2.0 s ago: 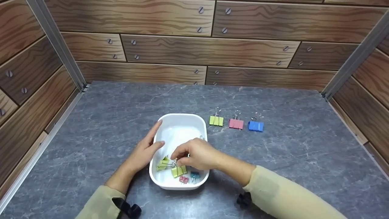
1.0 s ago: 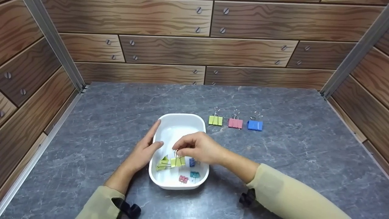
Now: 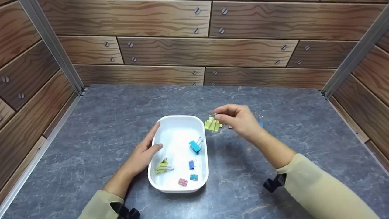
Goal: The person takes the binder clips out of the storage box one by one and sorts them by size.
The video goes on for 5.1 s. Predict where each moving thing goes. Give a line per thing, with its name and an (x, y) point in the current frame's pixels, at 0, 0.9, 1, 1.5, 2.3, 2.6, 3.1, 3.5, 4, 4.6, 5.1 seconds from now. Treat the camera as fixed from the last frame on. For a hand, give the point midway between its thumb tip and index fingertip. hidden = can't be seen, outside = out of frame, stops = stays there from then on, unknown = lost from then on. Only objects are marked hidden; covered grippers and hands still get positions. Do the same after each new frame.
medium yellow binder clip: (211, 125) (220, 135) (220, 136) (219, 140) (217, 143) stops
right hand: (219, 118) (225, 128) (225, 129) (223, 133) (221, 136) (222, 135) (225, 128) (213, 126) (182, 148) (174, 160) (174, 165)

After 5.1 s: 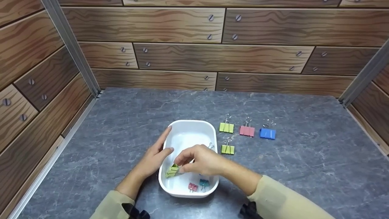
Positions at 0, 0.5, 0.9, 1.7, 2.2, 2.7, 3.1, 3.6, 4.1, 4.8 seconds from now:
medium yellow binder clip: (173, 171) (172, 172) (172, 172) (174, 173) (175, 169) (193, 152) (216, 144) (238, 142) (246, 147) (249, 151)
right hand: (184, 170) (184, 173) (185, 174) (187, 173) (185, 166) (200, 147) (221, 137) (242, 136) (249, 140) (252, 145)

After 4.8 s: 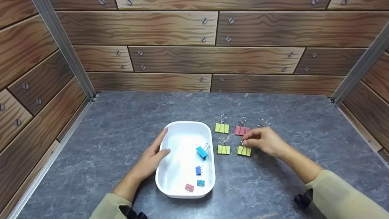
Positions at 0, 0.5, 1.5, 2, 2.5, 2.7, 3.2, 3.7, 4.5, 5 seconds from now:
medium teal binder clip: (202, 152) (202, 152) (202, 152) (202, 152) (202, 152) (202, 152) (202, 152) (202, 152) (201, 154) (197, 159)
right hand: (247, 144) (248, 145) (250, 138) (228, 137) (205, 144) (202, 148) (201, 153) stops

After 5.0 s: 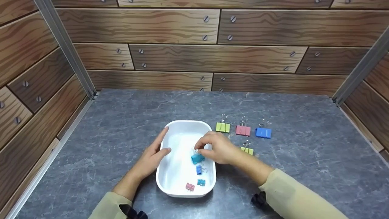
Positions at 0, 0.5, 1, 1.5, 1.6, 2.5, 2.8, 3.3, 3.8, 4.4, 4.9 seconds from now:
medium teal binder clip: (198, 158) (196, 152) (203, 138) (233, 135) (239, 136) (268, 147) (270, 151) (270, 153) stops
right hand: (203, 152) (202, 149) (212, 134) (240, 130) (245, 130) (271, 139) (272, 142) (273, 145) (273, 145) (274, 144) (275, 136)

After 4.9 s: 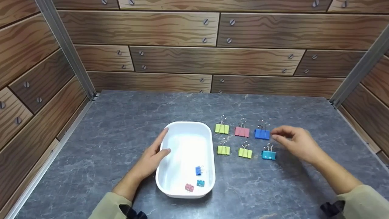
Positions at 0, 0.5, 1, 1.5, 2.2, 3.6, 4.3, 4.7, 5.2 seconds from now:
small pink binder clip: (189, 187) (189, 187) (189, 187) (189, 187) (188, 187) (187, 183) (187, 175) (203, 159) (226, 158)
right hand: (273, 138) (235, 142) (197, 173) (193, 186) (193, 191) (191, 184) (190, 169) (206, 153) (228, 153)

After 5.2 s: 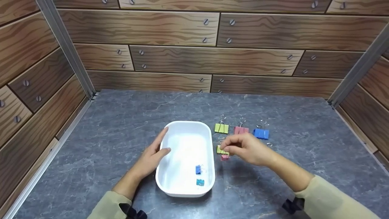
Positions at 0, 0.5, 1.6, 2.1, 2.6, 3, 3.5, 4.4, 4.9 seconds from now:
small pink binder clip: (226, 157) (227, 168) (226, 170) (226, 169) hidden hidden hidden hidden hidden
right hand: (227, 152) (229, 162) (228, 163) (229, 158) (213, 167) (204, 181) (203, 185) stops

